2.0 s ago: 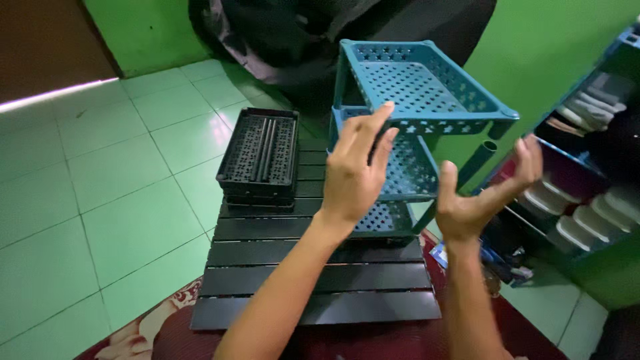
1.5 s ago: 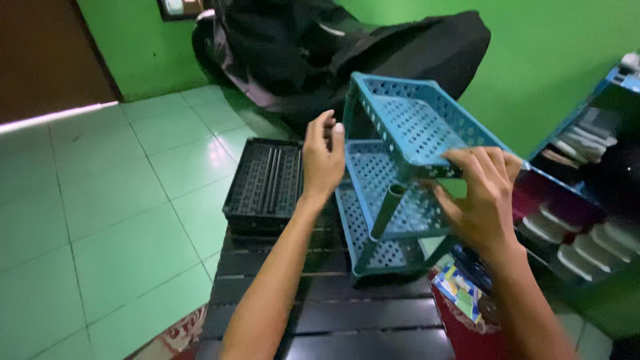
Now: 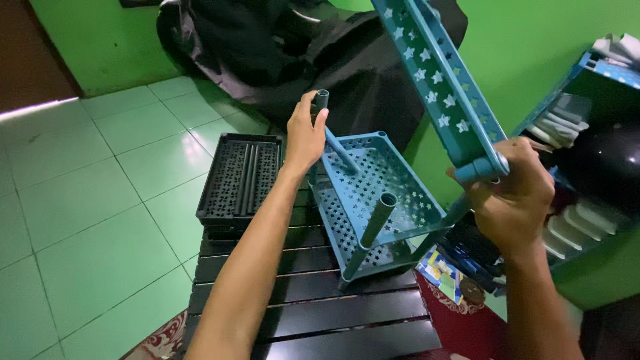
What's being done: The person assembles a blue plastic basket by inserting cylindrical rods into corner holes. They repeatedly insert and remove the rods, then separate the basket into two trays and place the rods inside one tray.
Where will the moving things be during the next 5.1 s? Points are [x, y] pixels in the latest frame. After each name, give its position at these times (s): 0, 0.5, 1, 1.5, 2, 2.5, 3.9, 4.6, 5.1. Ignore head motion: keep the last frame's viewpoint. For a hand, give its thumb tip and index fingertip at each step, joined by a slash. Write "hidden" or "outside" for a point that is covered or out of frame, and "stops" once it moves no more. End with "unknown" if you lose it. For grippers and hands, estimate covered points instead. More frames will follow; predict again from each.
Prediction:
blue perforated plastic tray: [440, 80] [393, 105] [233, 111] [234, 158] [239, 163] [246, 166] stops
blue tiered plastic rack: [372, 202] [376, 206] [376, 206] [376, 206] [376, 206] [376, 206] [359, 208] [354, 212] [353, 216]
blue plastic rod: [341, 151] [341, 151] [341, 151] [341, 151] [341, 151] [341, 151] [341, 151] [332, 149] [426, 100]
left hand: [323, 110]/[318, 92] [276, 134]/[296, 123] [208, 176]/[205, 138] [204, 191]/[203, 178] [208, 190]/[209, 181] [195, 184]/[185, 177] [312, 270]/[306, 253] [303, 274]/[298, 252] [287, 258]/[275, 240]
right hand: [460, 171]/[476, 164] [396, 191]/[407, 178] [271, 213]/[266, 180] [288, 200]/[289, 186] [286, 206]/[289, 197] [287, 216]/[300, 199] [474, 271]/[462, 276] [333, 177]/[347, 165] [416, 143]/[407, 139]

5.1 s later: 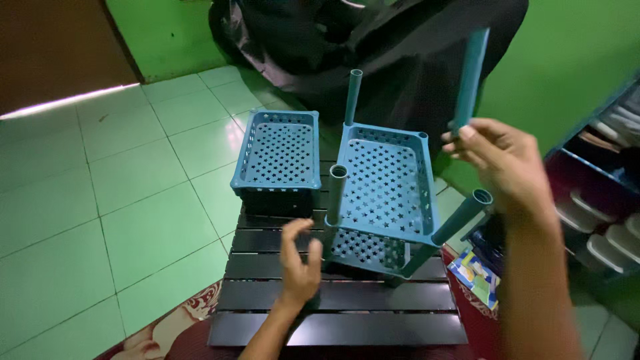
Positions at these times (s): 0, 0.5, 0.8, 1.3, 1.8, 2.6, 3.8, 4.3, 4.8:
blue tiered plastic rack: [381, 200] [381, 200] [381, 200] [381, 200] [381, 200] [424, 179] [416, 191] [404, 187] [417, 194]
blue plastic rod: [469, 82] [298, 128] [276, 129] [290, 146] [292, 153] stops
blue plastic rod: [353, 97] [353, 97] [353, 97] [353, 97] [353, 97] [427, 80] [461, 107] [453, 107] [478, 115]
blue plastic rod: [335, 195] [335, 195] [335, 195] [335, 195] [335, 195] [363, 128] [345, 132] [338, 128] [349, 120]
blue plastic rod: [461, 218] [461, 218] [461, 218] [461, 218] [461, 218] [471, 182] [412, 209] [394, 199] [378, 186]
left hand: [317, 241]/[307, 222] [321, 163]/[323, 141] [284, 147]/[283, 142] [297, 157]/[283, 157] [303, 207]/[301, 192] [362, 211]/[330, 179] [354, 249]/[342, 223] [377, 254]/[373, 240] [367, 243]/[360, 222]
right hand: [457, 131]/[447, 126] [331, 189]/[336, 160] [369, 144]/[365, 140] [348, 177]/[348, 161] [466, 245]/[474, 250] [436, 185]/[430, 184] [381, 212]/[388, 210] [429, 207]/[422, 190] [509, 188]/[502, 196]

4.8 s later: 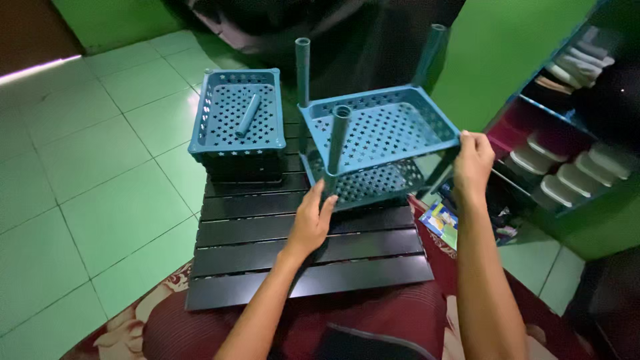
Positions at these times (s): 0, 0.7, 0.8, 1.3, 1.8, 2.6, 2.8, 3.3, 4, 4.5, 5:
blue tiered plastic rack: [375, 143] [379, 145] [366, 140] [355, 129] [352, 127] stops
blue plastic rod: [428, 56] [388, 46] [387, 45] [427, 131] [430, 128] [424, 128] [424, 128] [424, 125] [419, 129] stops
blue plastic rod: [303, 73] [346, 58] [352, 56] [391, 42] stops
blue plastic rod: [338, 140] [311, 61] [305, 53] [310, 36] stops
left hand: [332, 198]/[324, 179] [334, 169]/[327, 157] [341, 174]/[330, 161] [343, 156]/[315, 132] [391, 175]/[378, 155] [374, 178]/[379, 153] stops
right hand: [465, 133]/[459, 142] [376, 202]/[393, 194] [351, 203]/[362, 188] [422, 124]/[447, 105] [421, 87]/[426, 120] [408, 93]/[421, 122] [410, 99]/[421, 111] [407, 99]/[413, 119] [404, 94]/[413, 121] [413, 121]/[422, 116] [411, 140]/[418, 136]

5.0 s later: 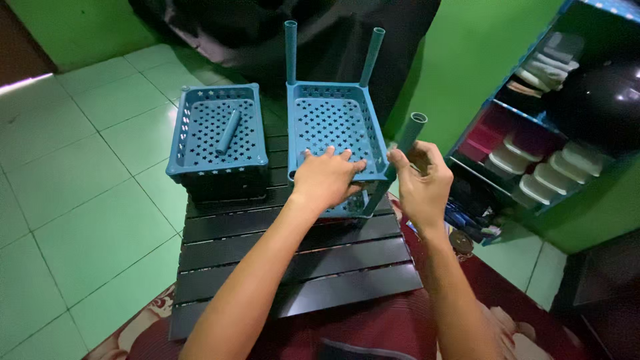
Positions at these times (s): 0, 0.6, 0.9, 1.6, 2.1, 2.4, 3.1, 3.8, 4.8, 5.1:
blue tiered plastic rack: [334, 140] [335, 137] [334, 137] [332, 137] [334, 138] [331, 143] [331, 143] [333, 145] [336, 171] [334, 175]
blue plastic rod: [405, 144] [406, 141] [407, 138] [400, 144] [406, 140] [410, 114] [214, 132] hidden [215, 137] [215, 137]
left hand: [361, 190]/[364, 165] [365, 190]/[364, 164] [363, 189]/[364, 162] [360, 190]/[362, 163] [361, 189]/[364, 161] [366, 190]/[365, 147] [222, 125]/[205, 124] [281, 116]/[266, 109] [339, 121]/[322, 99] [336, 132]/[323, 94]
right hand: [396, 152]/[403, 147] [388, 118]/[411, 135] [386, 134]/[395, 134] [380, 121]/[388, 149] [391, 147]/[412, 142] [403, 116]/[402, 103] [314, 156]/[319, 147] [386, 132]/[388, 125] [357, 61]/[358, 65] [348, 59]/[356, 72]

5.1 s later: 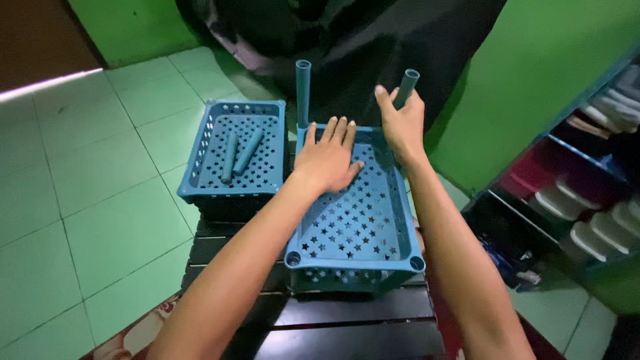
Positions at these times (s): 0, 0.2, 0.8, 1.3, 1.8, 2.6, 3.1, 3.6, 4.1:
right hand: [381, 88]/[389, 102] [381, 82]/[388, 105] [391, 88]/[389, 90] [381, 93]/[396, 97] [384, 105]/[406, 98] [390, 102]/[407, 105] [386, 110]/[400, 111] [390, 113]/[401, 111] [396, 92]/[409, 91]

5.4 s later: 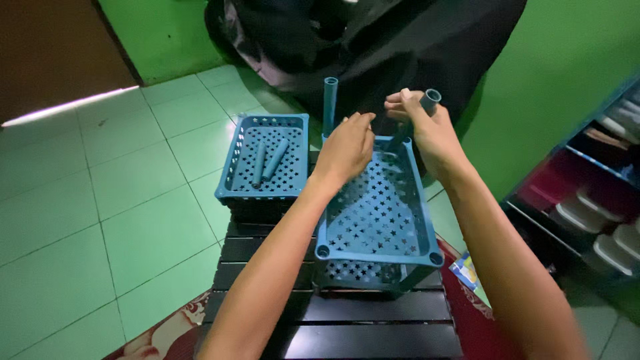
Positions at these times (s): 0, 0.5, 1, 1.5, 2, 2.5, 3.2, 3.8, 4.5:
blue plastic rod: [414, 120] [297, 143] [286, 156] [283, 163] stops
blue plastic rod: [329, 106] [329, 106] [329, 106] [331, 107] [322, 118] [323, 114] [326, 109] [323, 108] [328, 123]
left hand: [370, 132]/[372, 116] [294, 169]/[288, 156] [281, 154]/[274, 161] [334, 159]/[325, 135] [336, 164]/[327, 133] [335, 162]/[322, 135] stops
right hand: [409, 89]/[390, 99] [316, 117]/[331, 116] [369, 126]/[372, 130] [324, 101]/[335, 102] [310, 92]/[319, 113] [314, 97]/[318, 113] [310, 96]/[337, 98] [301, 101]/[320, 95] [339, 87]/[340, 93]

